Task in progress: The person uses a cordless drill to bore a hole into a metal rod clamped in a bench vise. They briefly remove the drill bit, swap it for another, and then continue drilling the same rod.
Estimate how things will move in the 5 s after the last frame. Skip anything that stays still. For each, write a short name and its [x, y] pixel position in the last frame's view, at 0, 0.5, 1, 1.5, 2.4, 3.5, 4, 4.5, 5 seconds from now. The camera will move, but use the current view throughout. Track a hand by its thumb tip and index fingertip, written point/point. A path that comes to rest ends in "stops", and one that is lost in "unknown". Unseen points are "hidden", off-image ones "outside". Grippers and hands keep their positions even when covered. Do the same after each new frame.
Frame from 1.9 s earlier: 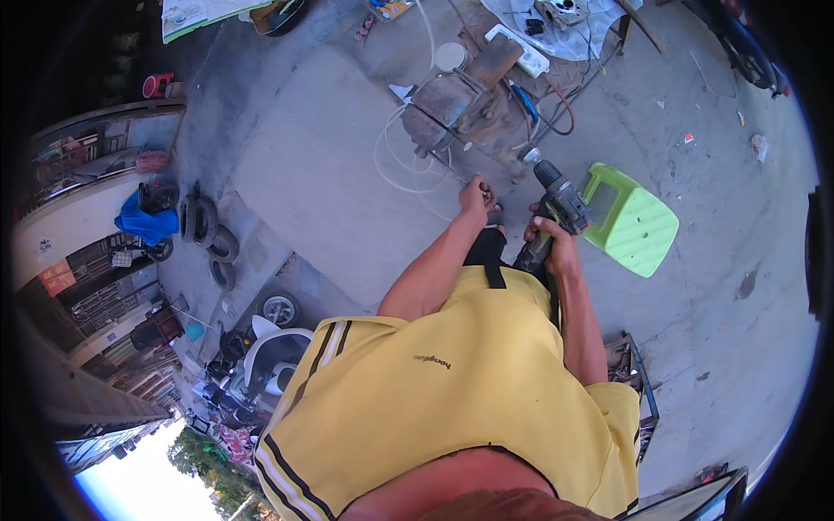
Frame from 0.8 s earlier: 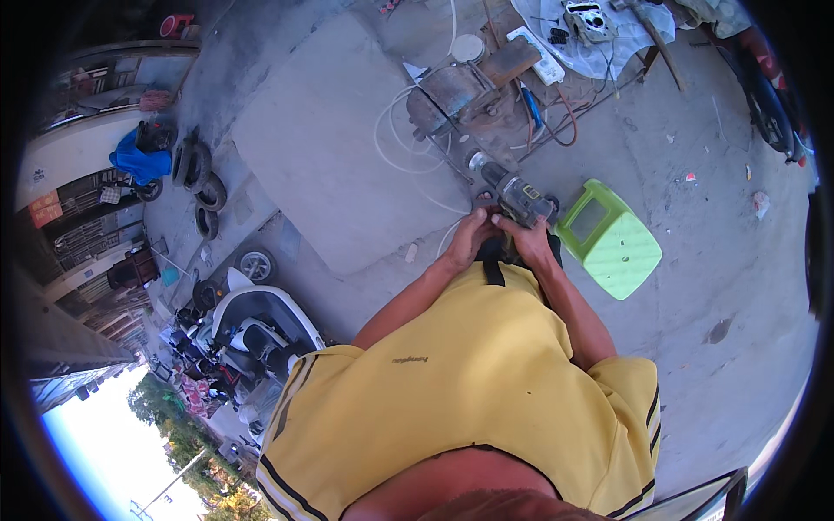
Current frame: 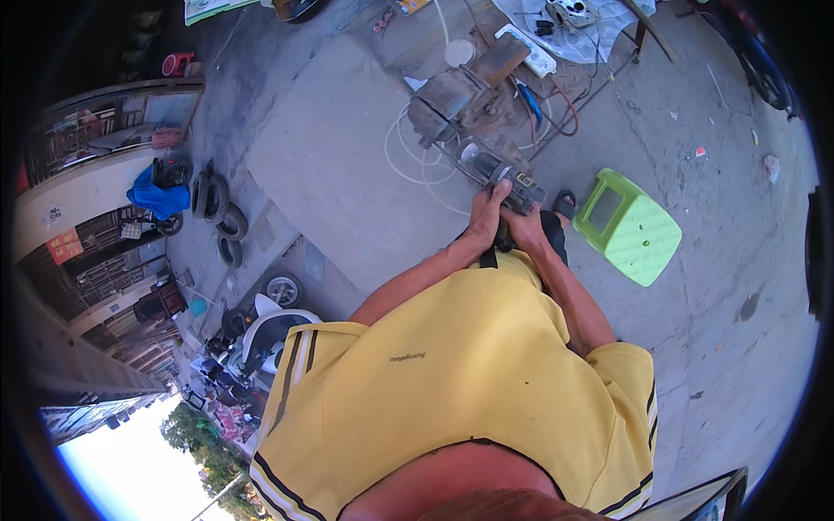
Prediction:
cordless drill with wire brush: [509, 181] [508, 181] [510, 180] [511, 180] [515, 174] [521, 171] stops
left hand: [504, 180]/[515, 184] [505, 180]/[512, 182] [506, 179]/[514, 180] [501, 176]/[520, 179] [502, 168]/[522, 175] [500, 159]/[524, 162] stops
right hand: [496, 205]/[499, 191] [497, 205]/[500, 190] [498, 204]/[500, 189] [499, 204]/[504, 184] [506, 202]/[510, 180] [514, 192]/[514, 177] stops

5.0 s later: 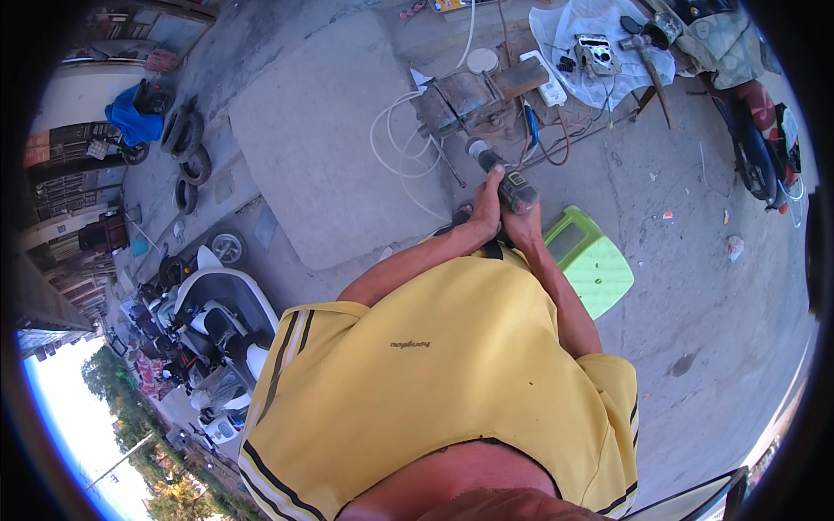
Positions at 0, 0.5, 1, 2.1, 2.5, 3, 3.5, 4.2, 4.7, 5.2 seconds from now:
cordless drill with wire brush: [509, 182] [512, 183] [508, 183] [507, 182] [508, 182] [508, 182] [508, 183] [506, 184] [494, 188] [483, 179]
left hand: [496, 167]/[513, 176] [498, 166]/[512, 178] [494, 168]/[510, 180] [493, 167]/[509, 178] [494, 167]/[509, 178] [494, 167]/[509, 178] [495, 166]/[508, 176] [493, 169]/[507, 181] [486, 173]/[502, 185] [478, 164]/[487, 179]
right hand: [495, 199]/[499, 185] [496, 200]/[499, 186] [494, 201]/[497, 185] [493, 200]/[496, 185] [493, 200]/[496, 185] [493, 200]/[496, 185] [492, 199]/[496, 184] [491, 200]/[494, 185] [481, 210]/[489, 189] [467, 202]/[474, 182]

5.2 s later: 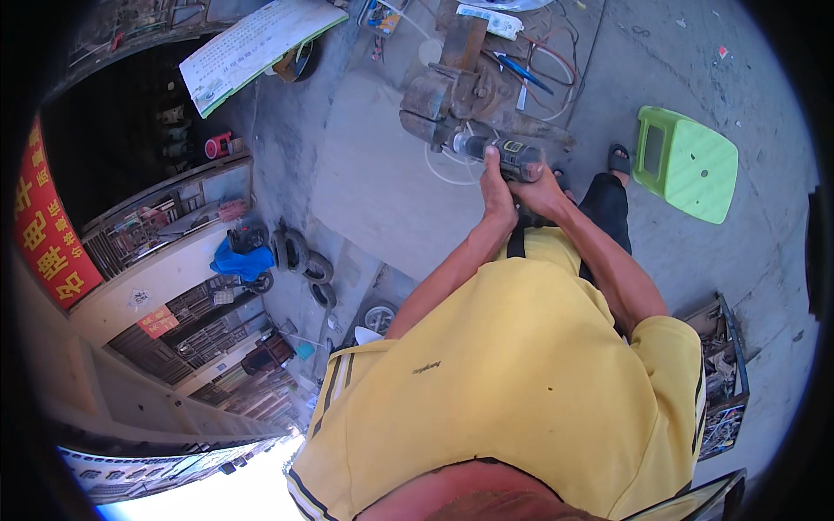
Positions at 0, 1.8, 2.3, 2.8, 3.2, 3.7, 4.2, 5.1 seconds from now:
cordless drill with wire brush: [506, 154] [544, 134] [555, 74] [568, 70] [547, 106] [513, 124] [503, 118] [502, 123]
left hand: [486, 146]/[514, 149] [274, 483]/[248, 472] outside unknown
right hand: [504, 185]/[500, 162] [532, 170]/[531, 151] [566, 110]/[556, 95] [583, 113]/[565, 103] [560, 134]/[547, 122] [532, 139]/[521, 132] [521, 139]/[509, 128] [524, 138]/[513, 128]

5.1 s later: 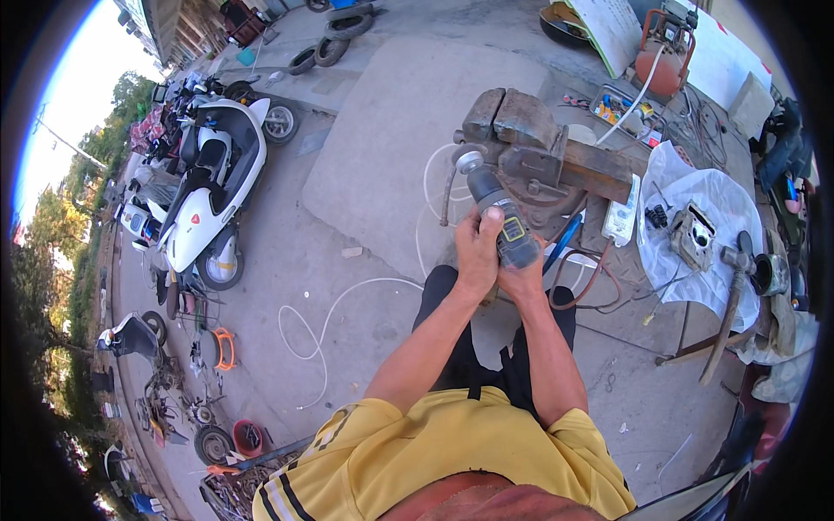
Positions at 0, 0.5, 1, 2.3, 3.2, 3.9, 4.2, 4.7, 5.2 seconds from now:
cordless drill with wire brush: [500, 215] [494, 220] [494, 220] [488, 220] [490, 218] [509, 239] [510, 245] [503, 237] [477, 219]
metal vise handle bar: [450, 182] [450, 182] [450, 182] [450, 182] [450, 182] [450, 182] [459, 176] [465, 174] [452, 185]
left hand: [491, 207]/[511, 211] [476, 210]/[508, 213] [476, 211]/[508, 212] [466, 206]/[507, 213] [466, 203]/[508, 213] [466, 224]/[463, 212] [466, 199]/[462, 212] [464, 198]/[457, 206] [453, 226]/[490, 219]
right hand: [484, 244]/[495, 230] [481, 244]/[495, 226] [485, 244]/[498, 223] [483, 244]/[498, 222] [481, 245]/[499, 225] [485, 270]/[504, 250] [480, 276]/[503, 262] [471, 269]/[498, 255] [463, 254]/[491, 222]

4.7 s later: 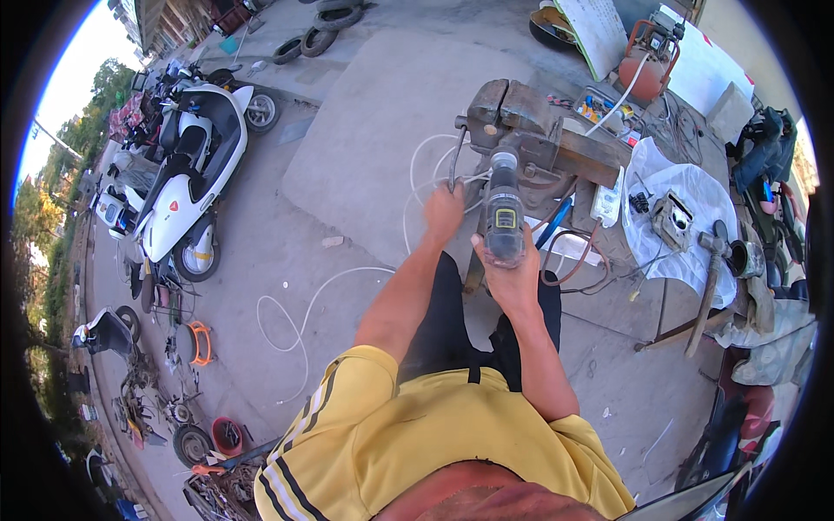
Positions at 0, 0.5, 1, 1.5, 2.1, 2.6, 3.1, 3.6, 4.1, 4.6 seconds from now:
cordless drill with wire brush: [503, 214] [478, 196] stops
left hand: [455, 183]/[446, 191] [459, 200]/[489, 197] [461, 195]/[492, 186] [468, 200]/[494, 185] stops
right hand: [473, 243]/[498, 231] [463, 231]/[490, 200] [470, 219]/[490, 187] [471, 225]/[494, 186] [478, 227]/[494, 188] stops

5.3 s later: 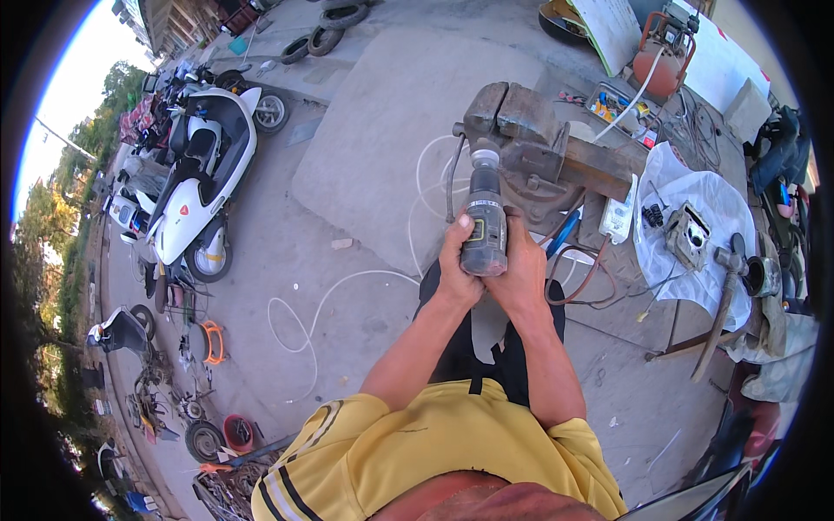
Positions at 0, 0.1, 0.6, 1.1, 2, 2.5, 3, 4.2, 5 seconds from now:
cordless drill with wire brush: [483, 218] [480, 217] [471, 211] stops
left hand: [458, 219]/[494, 212] [449, 216]/[488, 211] [448, 209]/[487, 202] [451, 207]/[490, 198] [452, 207]/[495, 208] [441, 202]/[493, 204] [441, 202]/[490, 203] [447, 210]/[490, 208] [451, 211]/[486, 199]
right hand: [479, 250]/[502, 216] [473, 250]/[499, 215] [466, 244]/[493, 207] stops

